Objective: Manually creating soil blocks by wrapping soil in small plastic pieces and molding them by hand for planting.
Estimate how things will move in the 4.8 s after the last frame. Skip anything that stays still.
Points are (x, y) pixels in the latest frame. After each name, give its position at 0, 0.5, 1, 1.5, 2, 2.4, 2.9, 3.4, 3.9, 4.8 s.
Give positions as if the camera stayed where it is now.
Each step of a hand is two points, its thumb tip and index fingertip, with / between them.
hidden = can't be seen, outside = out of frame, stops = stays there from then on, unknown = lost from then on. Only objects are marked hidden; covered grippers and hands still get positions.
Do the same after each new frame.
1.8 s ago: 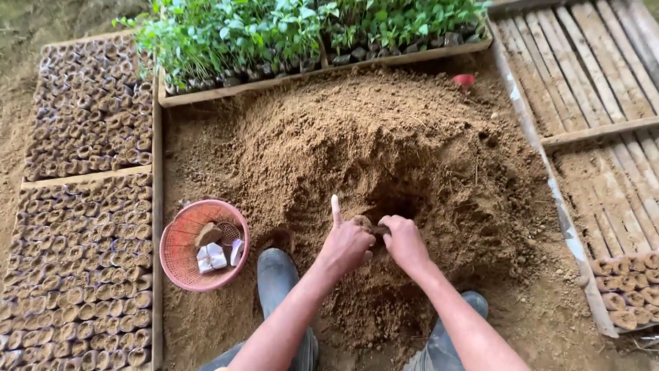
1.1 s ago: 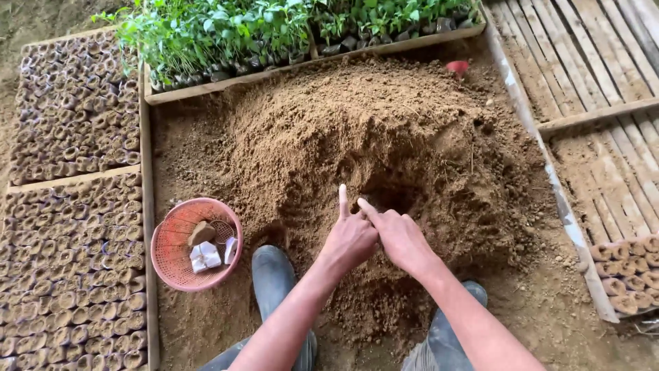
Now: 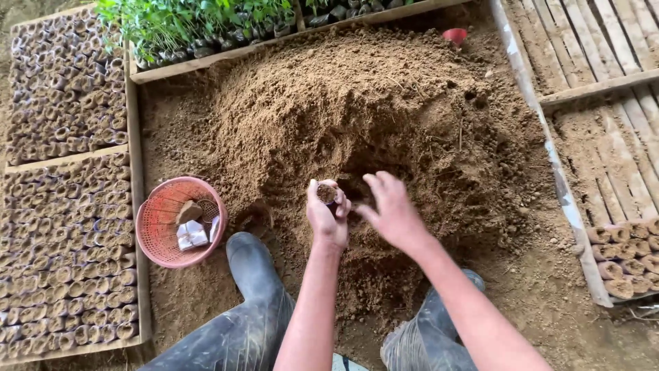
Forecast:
soil block in plastic sleeve: (327, 195) (333, 197) (351, 191) (353, 194) (354, 190) (348, 189) (348, 189) (330, 191) (340, 191) (342, 189)
left hand: (310, 180)/(334, 182) (314, 180)/(338, 183) (335, 177)/(355, 180) (345, 175)/(363, 185) (353, 175)/(354, 197) (345, 170)/(352, 192) (340, 172)/(356, 181) (319, 175)/(335, 181) (330, 179)/(342, 182) (335, 177)/(348, 182)
right hand: (363, 204)/(365, 173) (366, 188)/(360, 177) (376, 182)/(364, 161) (374, 197)/(353, 184) (362, 197)/(359, 194) (353, 198)/(353, 192) (350, 207)/(339, 183) (367, 203)/(361, 192) (374, 166)/(363, 158) (356, 205)/(331, 183)

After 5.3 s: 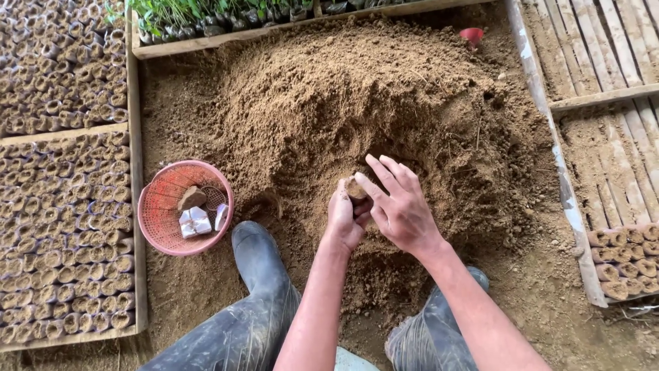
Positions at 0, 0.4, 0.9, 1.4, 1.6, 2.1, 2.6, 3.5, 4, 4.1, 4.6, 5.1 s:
left hand: (351, 172)/(362, 185) (356, 174)/(365, 185) (354, 173)/(362, 185) (345, 175)/(361, 183) (349, 175)/(361, 184) (342, 177)/(355, 184) (340, 182)/(353, 186) (342, 176)/(357, 183) (339, 181)/(355, 184) (336, 181)/(355, 184) stops
right hand: (379, 198)/(354, 176) (377, 201)/(348, 182) (377, 197)/(354, 179) (375, 199)/(349, 181) (373, 201)/(349, 181) (369, 200)/(347, 182) (367, 201)/(347, 182) (366, 203)/(342, 183) (365, 203)/(343, 181) (365, 202)/(344, 181) (372, 211)/(366, 193) (392, 181)/(385, 175)

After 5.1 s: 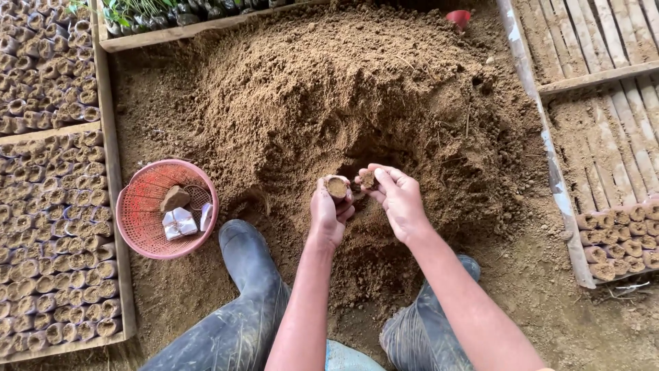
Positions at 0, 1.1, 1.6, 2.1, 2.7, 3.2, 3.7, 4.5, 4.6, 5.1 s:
left hand: (319, 179)/(344, 184) (326, 170)/(343, 179) (329, 168)/(345, 181) (330, 167)/(346, 183) (333, 168)/(348, 181) (333, 168)/(349, 183) (334, 171)/(349, 182) (338, 169)/(348, 182) (339, 169)/(348, 182) (334, 164)/(355, 178)
right hand: (377, 172)/(370, 165) (358, 192)/(329, 181) (359, 191)/(332, 176) (354, 193)/(326, 180) (354, 192)/(332, 177) (354, 192)/(328, 179) (355, 192)/(329, 181) (354, 193)/(328, 178) (353, 193)/(327, 180) (362, 180)/(337, 146)

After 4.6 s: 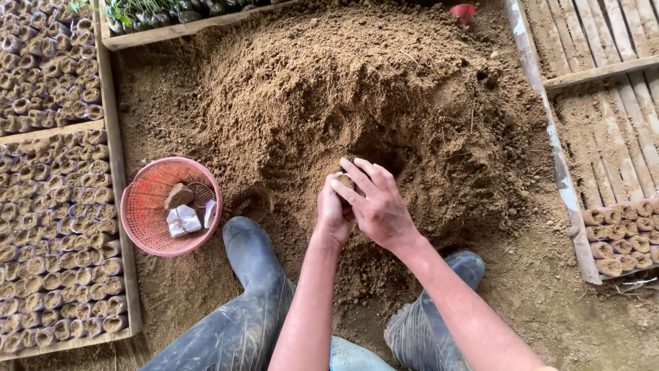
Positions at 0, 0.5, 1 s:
left hand: (344, 164)/(353, 177) (339, 160)/(360, 174) (331, 159)/(350, 167)
right hand: (358, 189)/(332, 176) (367, 176)/(343, 141) (340, 192)/(327, 166)

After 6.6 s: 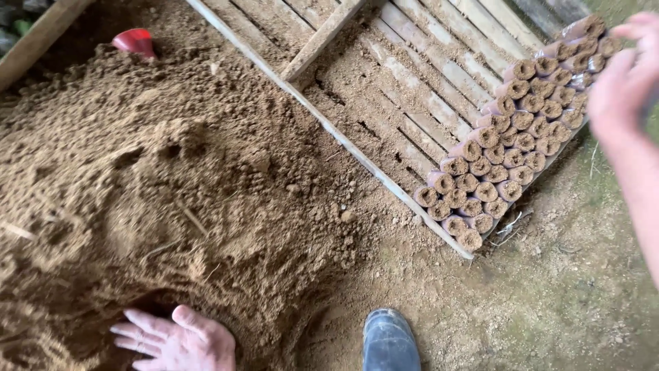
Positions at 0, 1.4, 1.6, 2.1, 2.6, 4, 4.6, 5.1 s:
small clear plastic sleeve: hidden hidden hidden hidden hidden outside outside (126, 370)
left hand: (182, 306)/(126, 307) outside outside outside outside outside outside outside/(136, 370)
right hand: (609, 50)/(589, 34) (247, 292)/(219, 275) (236, 289)/(216, 281) (227, 280)/(214, 274) (225, 279)/(214, 273) (227, 280)/(211, 280) (216, 280)/(187, 281) (125, 365)/(137, 347)

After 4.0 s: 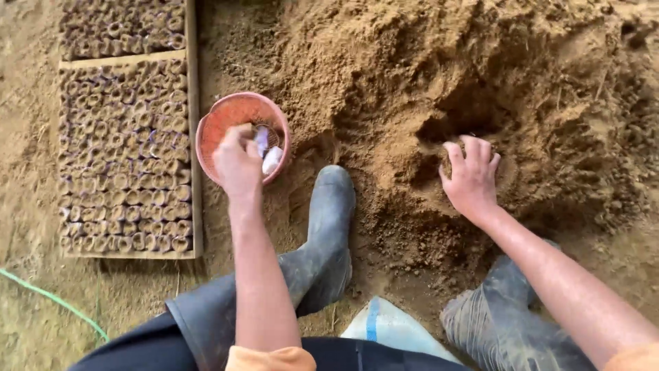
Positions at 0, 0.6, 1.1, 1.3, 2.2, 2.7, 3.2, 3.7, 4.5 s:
small clear plastic sleeve: (261, 139) (393, 123) (455, 124) (471, 125) (445, 141) (440, 140) (427, 129) (439, 120) (440, 151)
left hand: (250, 142)/(250, 128) (392, 128)/(392, 125) (452, 131)/(451, 132) (466, 135)/(462, 137) (444, 132)/(430, 115) (440, 132)/(429, 112) (416, 123)/(408, 103) (432, 95)/(418, 59) (456, 177)/(437, 187)
right hand: (447, 158)/(446, 146) (473, 147)/(461, 127) (481, 119)/(464, 121) (477, 127)/(472, 131) (452, 143)/(449, 148) (446, 140)/(447, 136) (439, 165)/(460, 122) (433, 172)/(448, 136) (460, 159)/(449, 137)

